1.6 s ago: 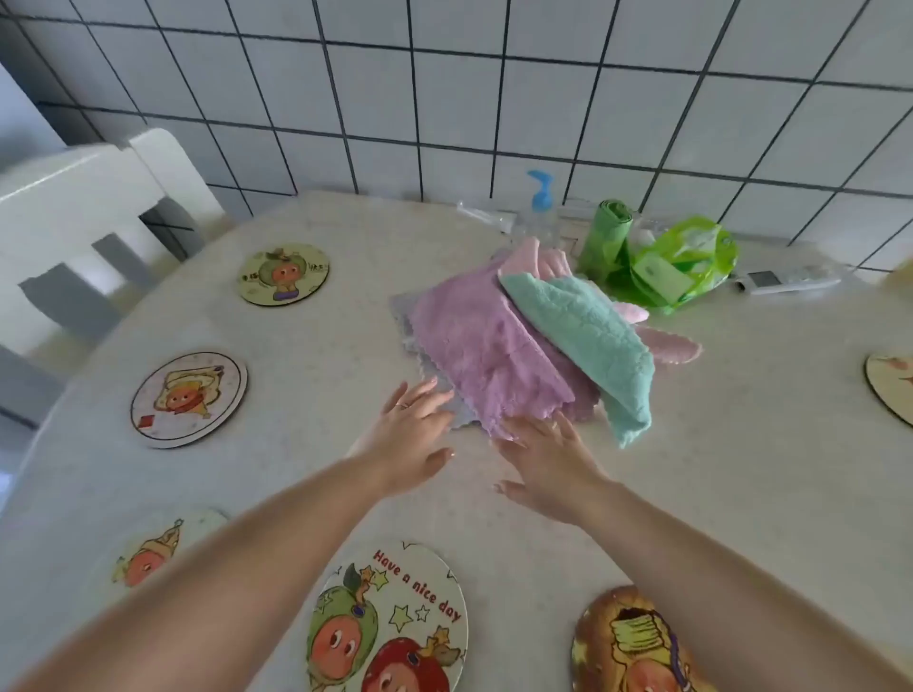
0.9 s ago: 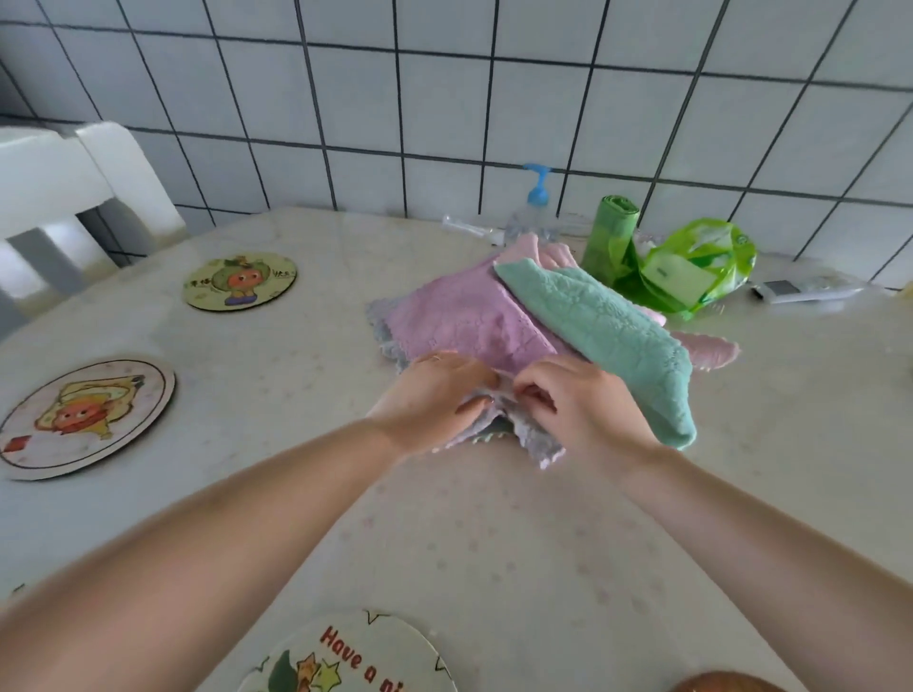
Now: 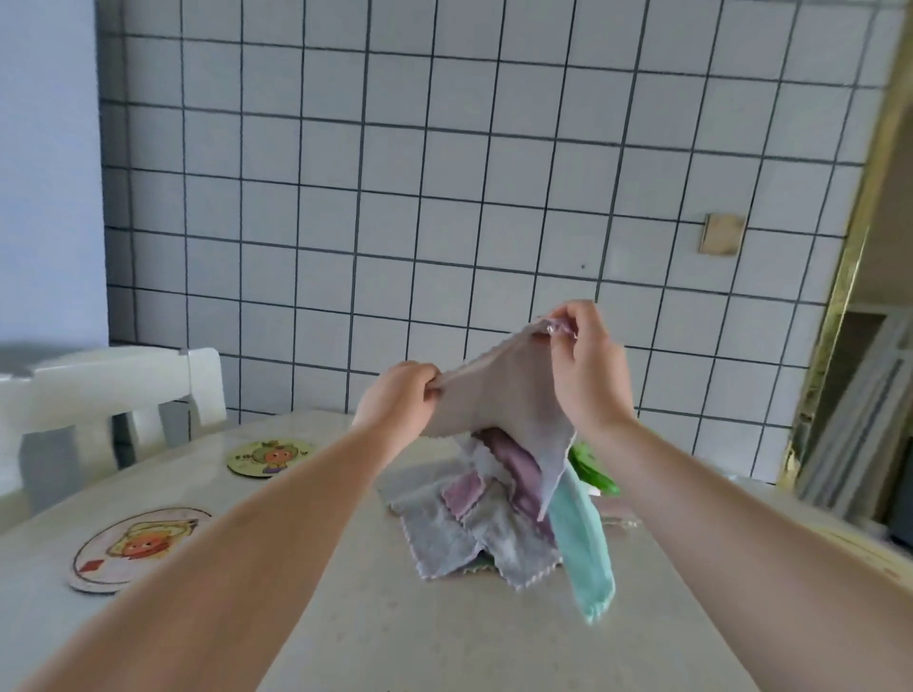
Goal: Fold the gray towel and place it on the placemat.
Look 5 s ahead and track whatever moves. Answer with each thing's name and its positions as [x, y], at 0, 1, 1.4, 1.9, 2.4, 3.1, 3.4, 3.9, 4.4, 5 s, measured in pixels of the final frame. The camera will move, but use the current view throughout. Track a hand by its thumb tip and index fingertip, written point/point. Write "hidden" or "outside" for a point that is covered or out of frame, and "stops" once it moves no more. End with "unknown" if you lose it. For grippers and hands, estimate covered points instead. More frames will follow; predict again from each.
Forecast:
gray towel with purple back: [511, 392] [400, 384] [377, 606] outside outside outside outside outside outside outside
left hand: [434, 386]/[434, 394] [288, 284]/[291, 298] [226, 513]/[235, 522] outside outside [256, 657]/[244, 663] [314, 669]/[318, 621] outside/[334, 672] outside/[246, 684] outside
right hand: [559, 325]/[547, 319] [529, 330]/[527, 333] [533, 528]/[540, 554] outside [506, 670]/outside [504, 652]/[506, 638] [448, 681]/[445, 622] outside/[375, 669] outside/[452, 667] [373, 669]/[368, 652]

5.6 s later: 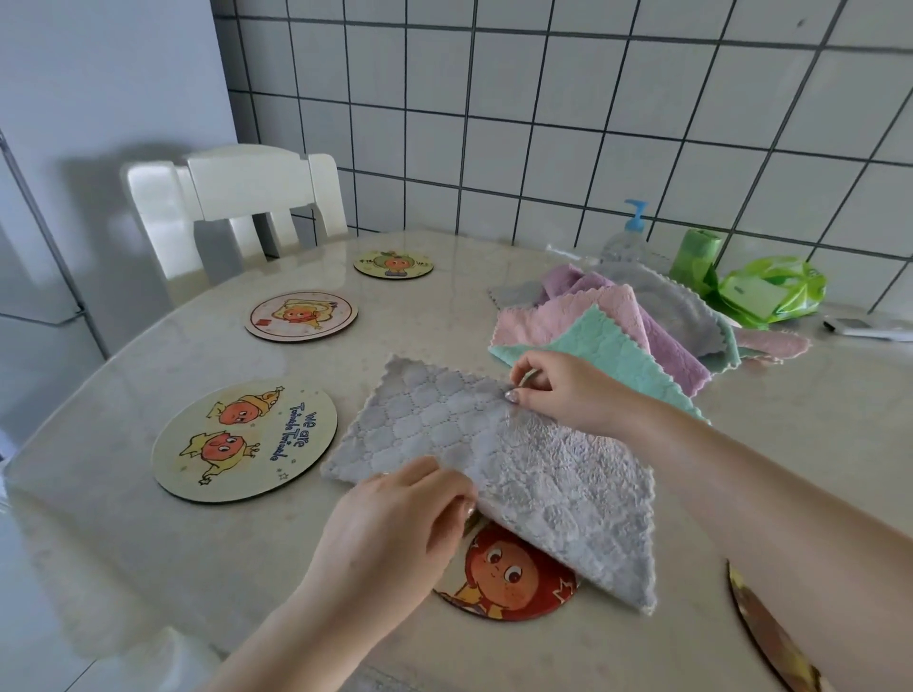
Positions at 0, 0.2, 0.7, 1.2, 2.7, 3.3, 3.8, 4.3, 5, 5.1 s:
gray towel with purple back: [499, 459] [518, 473] [490, 537] [489, 565] [484, 463] [484, 497] [471, 474] [482, 469] [478, 330] [469, 309]
left hand: [464, 501]/[474, 512] [422, 461]/[440, 462] [447, 477]/[447, 422] [375, 563]/[433, 494] [431, 452]/[439, 404] [475, 444]/[488, 404] [464, 461]/[440, 402] [427, 460]/[431, 421] [428, 329]/[446, 279] [417, 307]/[436, 259]
right hand: [508, 394]/[509, 391] [524, 375]/[523, 369] [554, 514]/[533, 427] [606, 583]/[545, 535] [534, 438]/[536, 442] [482, 433]/[468, 409] [486, 448]/[506, 402] [536, 461]/[533, 421] [534, 331]/[536, 318] [526, 304]/[523, 286]

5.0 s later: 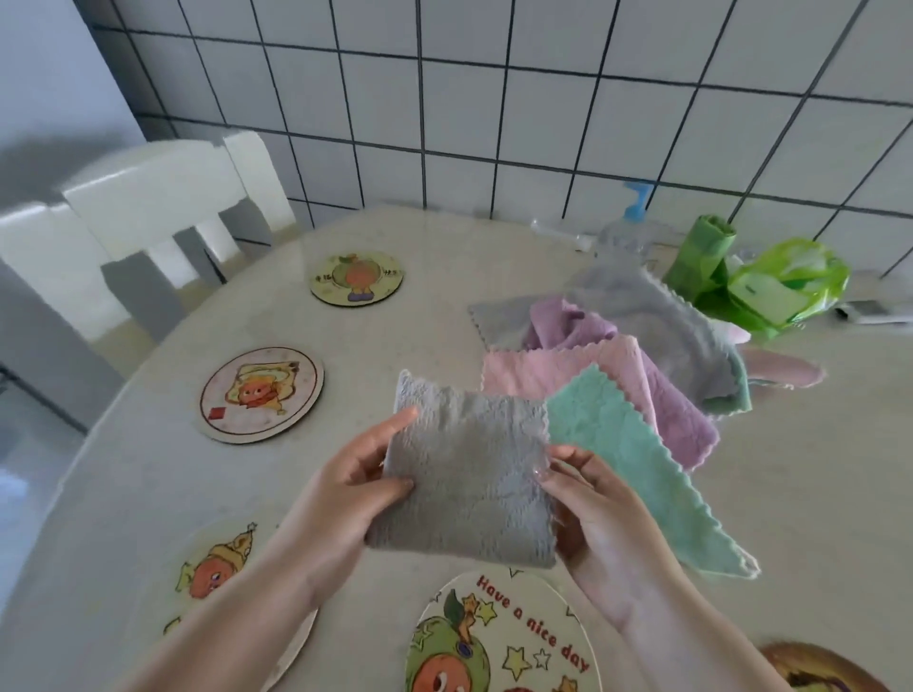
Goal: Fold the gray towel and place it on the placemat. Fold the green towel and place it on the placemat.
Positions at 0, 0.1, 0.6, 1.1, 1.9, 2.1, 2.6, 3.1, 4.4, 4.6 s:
gray towel with purple back: [466, 471] [453, 463] [291, 403] [262, 331] [358, 270] [356, 277] [358, 278] [356, 275] stops
green towel with pink back: [613, 435] [613, 435] [613, 435] [613, 435] [613, 435] [613, 435] [613, 435] [613, 435] [606, 444] [613, 468]
left hand: [408, 480]/[422, 416] [392, 472]/[407, 403] [230, 393]/[240, 354] [228, 312]/[244, 284] [315, 259]/[336, 239] [316, 263]/[335, 245] [322, 262]/[333, 240] [337, 278]/[341, 251] [566, 419]/[577, 406] [592, 429]/[636, 405]
right hand: [532, 479]/[533, 459] [522, 464]/[515, 434] [365, 384]/[337, 365] [281, 340]/[274, 310] [383, 275]/[389, 252] [380, 280]/[388, 260] [385, 277]/[399, 260] [356, 273]/[385, 258] [654, 479]/[661, 438] [654, 470]/[649, 455]

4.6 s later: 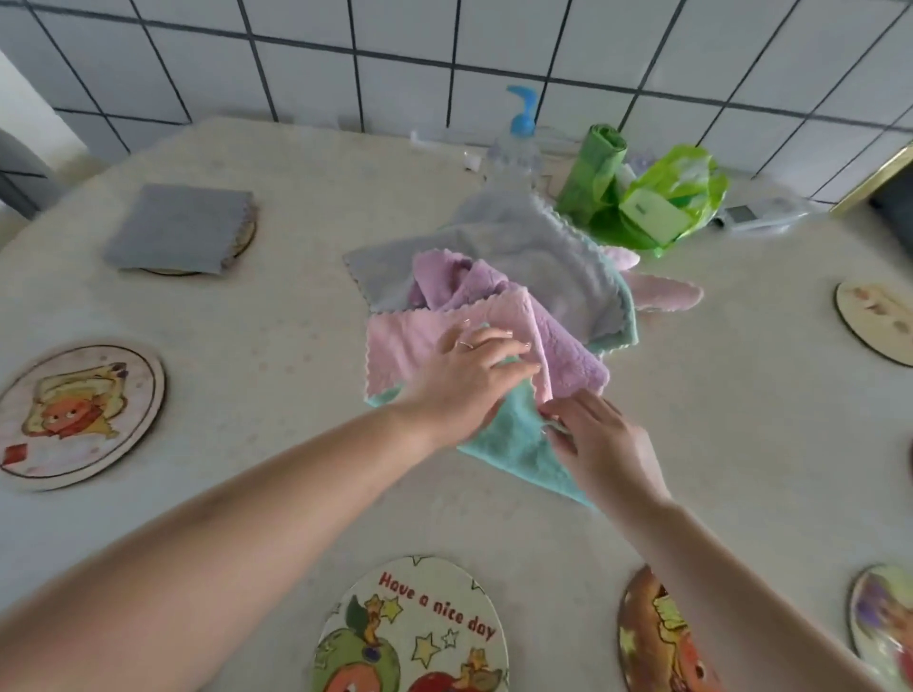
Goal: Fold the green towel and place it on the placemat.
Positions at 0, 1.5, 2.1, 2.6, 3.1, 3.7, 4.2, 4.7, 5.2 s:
green towel with pink back: [514, 421] [408, 482] [398, 578] [426, 615] [419, 559] [412, 571] [407, 564] [412, 581] [405, 555]
left hand: [486, 396]/[529, 363] outside outside outside [249, 642]/[234, 646] [339, 651]/[341, 594] outside/[341, 603] outside/[288, 651] outside
right hand: [549, 429]/[543, 414] [705, 429]/[720, 473] outside/[609, 682] [566, 640]/[554, 644] [527, 553]/[562, 567] [434, 629]/[427, 558] outside/[428, 574] [475, 679]/[482, 562] [391, 580]/[385, 547]

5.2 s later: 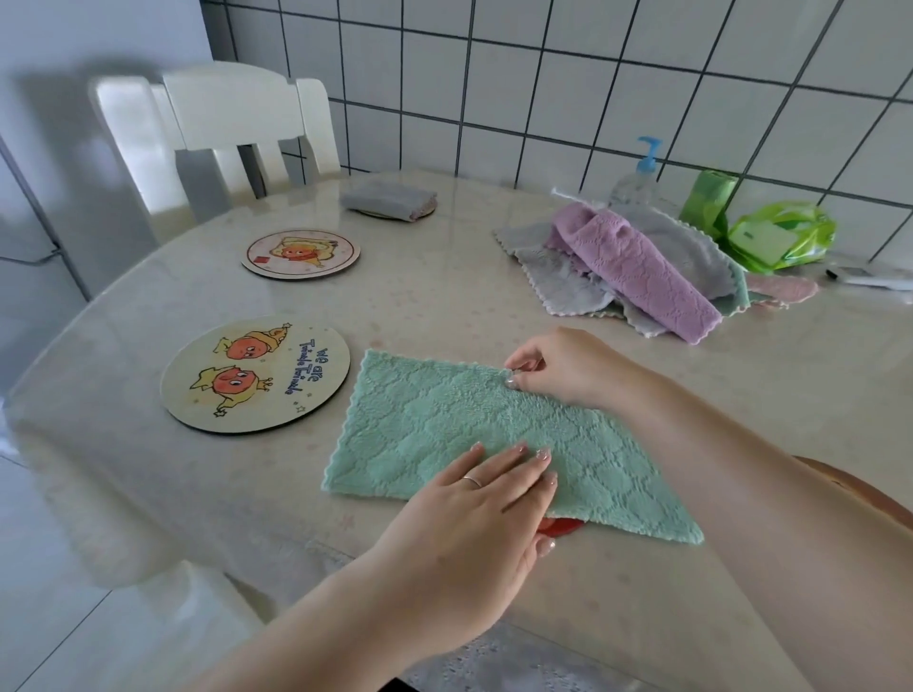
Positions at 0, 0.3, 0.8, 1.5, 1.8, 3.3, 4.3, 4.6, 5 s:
green towel with pink back: [499, 435] [501, 435] [504, 436] [540, 408] [534, 388] [528, 353] [507, 365] stops
left hand: [544, 536]/[541, 493] [508, 530]/[541, 508] [507, 528]/[539, 510] [401, 332]/[433, 350] [471, 361]/[446, 275] [465, 365]/[432, 249] [479, 351]/[458, 305] [479, 353]/[457, 304] [476, 355]/[452, 292]
right hand: [505, 381]/[502, 368] [505, 381]/[506, 369] [501, 375]/[504, 368] [574, 309]/[555, 300] [565, 352]/[550, 269] [586, 348]/[594, 374] [541, 340]/[549, 335] [553, 321]/[559, 320] [549, 326]/[533, 328]

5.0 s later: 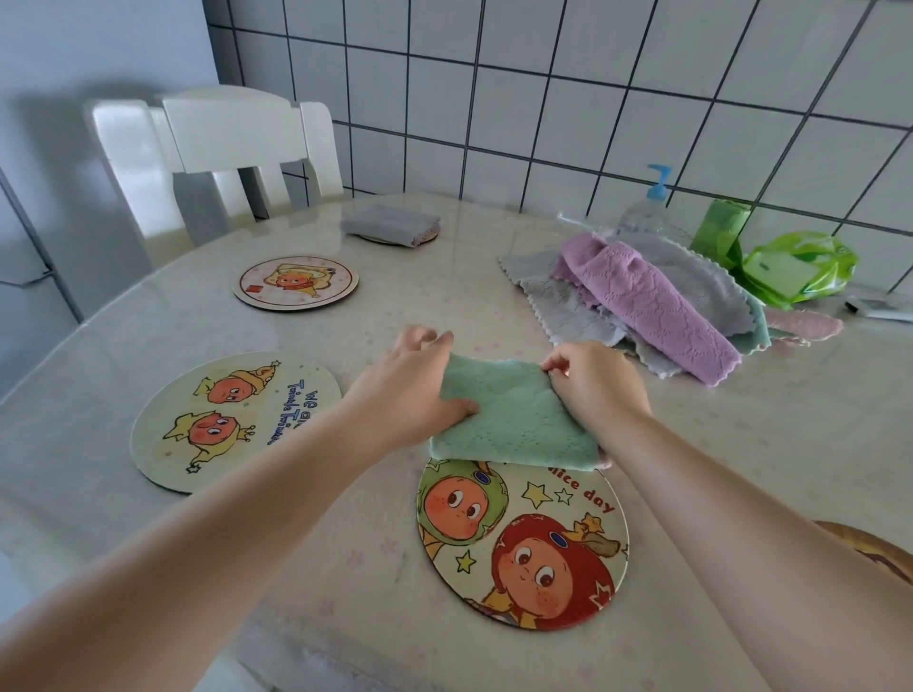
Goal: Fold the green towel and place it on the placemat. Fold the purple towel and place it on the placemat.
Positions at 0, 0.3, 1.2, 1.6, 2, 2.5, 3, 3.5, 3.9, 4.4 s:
green towel with pink back: [514, 414] [521, 417] [510, 415] [502, 393] [376, 303] [297, 268] [308, 282] [330, 283] [288, 275] [288, 275]
left hand: [478, 401]/[453, 330] [498, 386]/[497, 368] [434, 385]/[432, 356] [443, 379]/[454, 339] [317, 282]/[336, 253] [245, 236]/[271, 223] [263, 247]/[285, 231] [323, 271]/[321, 248] [406, 279]/[415, 272] [541, 339]/[564, 323]
right hand: [557, 366]/[539, 367] [539, 357]/[526, 339] [595, 390]/[591, 387] [537, 380]/[555, 339] [417, 304]/[423, 286] [325, 270]/[325, 255] [329, 272]/[344, 250] [302, 289]/[336, 264] [413, 307]/[432, 284] [546, 348]/[546, 343]

